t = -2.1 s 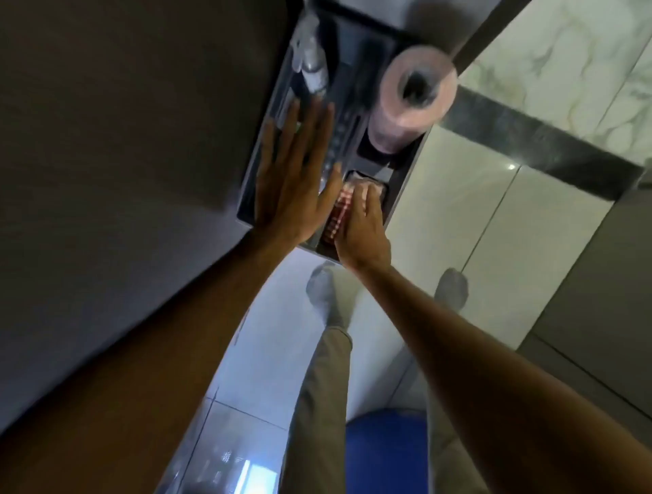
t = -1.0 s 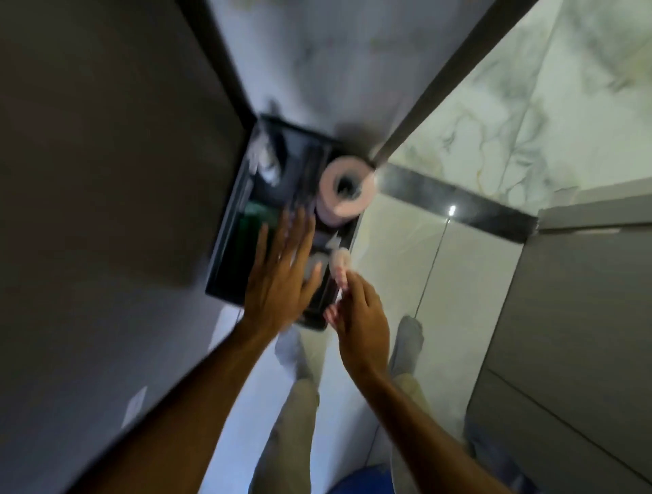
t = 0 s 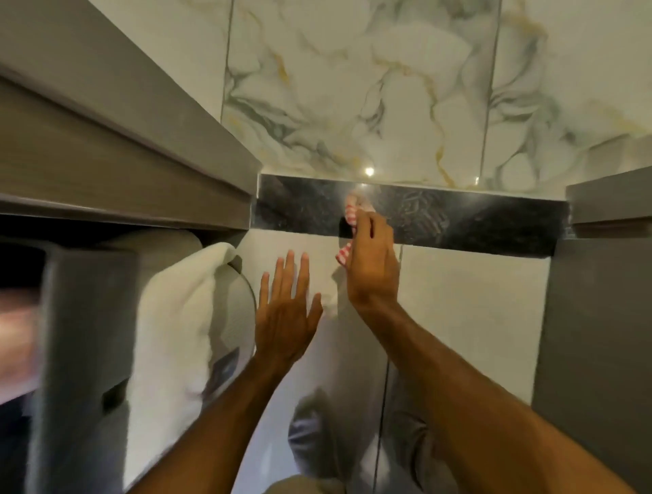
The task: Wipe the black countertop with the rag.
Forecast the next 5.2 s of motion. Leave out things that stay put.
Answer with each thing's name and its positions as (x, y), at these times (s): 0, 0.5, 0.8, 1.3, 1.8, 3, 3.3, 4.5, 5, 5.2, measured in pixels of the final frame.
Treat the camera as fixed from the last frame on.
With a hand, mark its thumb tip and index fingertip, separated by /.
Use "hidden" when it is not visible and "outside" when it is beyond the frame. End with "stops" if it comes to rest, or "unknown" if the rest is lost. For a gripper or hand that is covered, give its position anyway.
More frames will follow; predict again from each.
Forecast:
red and white checked rag: (354, 222) (299, 197) (336, 222) (312, 201) (342, 218) (361, 196) (401, 250) (478, 215) (522, 224) (471, 235)
left hand: (319, 292)/(300, 261) (307, 287)/(293, 260) (308, 289)/(294, 261) (304, 285)/(280, 261) (303, 284)/(285, 260) (327, 286)/(315, 257) (328, 288)/(318, 258) (370, 288)/(361, 253) (382, 288)/(381, 253) (383, 289)/(380, 254)
right hand: (356, 224)/(361, 214) (298, 219)/(300, 193) (332, 238)/(333, 205) (310, 223)/(310, 191) (333, 236)/(336, 201) (343, 218)/(355, 186) (386, 268)/(399, 237) (456, 226)/(481, 203) (486, 230)/(515, 206) (458, 258)/(478, 230)

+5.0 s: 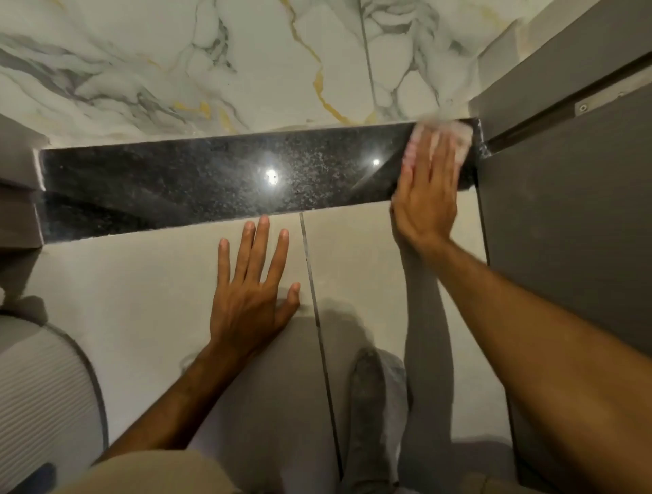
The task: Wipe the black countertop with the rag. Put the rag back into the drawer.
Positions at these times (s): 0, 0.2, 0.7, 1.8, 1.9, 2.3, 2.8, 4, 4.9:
red and white checked rag: (438, 148) (383, 176) (417, 167) (281, 182) (351, 219) (219, 195) (117, 179) (113, 219) hidden
left hand: (292, 281)/(276, 232) (293, 282)/(276, 233) (291, 282)/(277, 233) (255, 281)/(241, 239) (247, 286)/(231, 245) (208, 289)/(177, 254) (175, 297)/(127, 266) (150, 307)/(90, 279) unknown
right hand: (400, 167)/(424, 128) (376, 211)/(390, 168) (395, 197)/(414, 154) (295, 237)/(290, 189) (340, 253)/(341, 206) (233, 245)/(210, 201) (156, 238)/(130, 192) (140, 265)/(117, 222) unknown

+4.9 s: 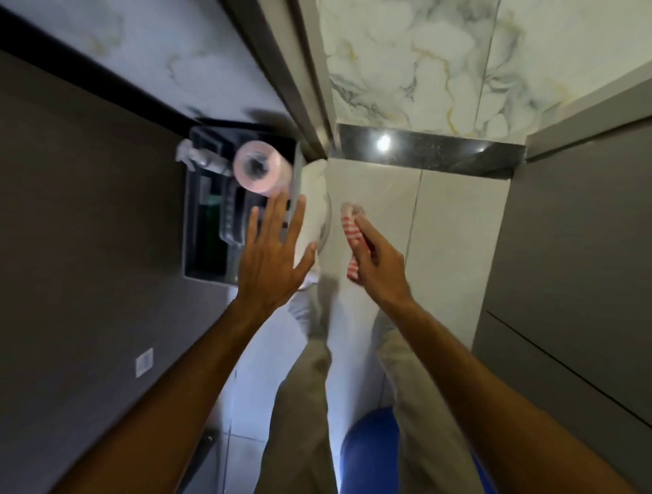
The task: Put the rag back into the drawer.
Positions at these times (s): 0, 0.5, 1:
red and white checked rag: (352, 238) (252, 249) (268, 237)
left hand: (313, 237)/(294, 197) (242, 202)/(225, 175) (251, 200)/(233, 175)
right hand: (351, 238)/(356, 214) (251, 256)/(250, 249) (243, 262)/(257, 235)

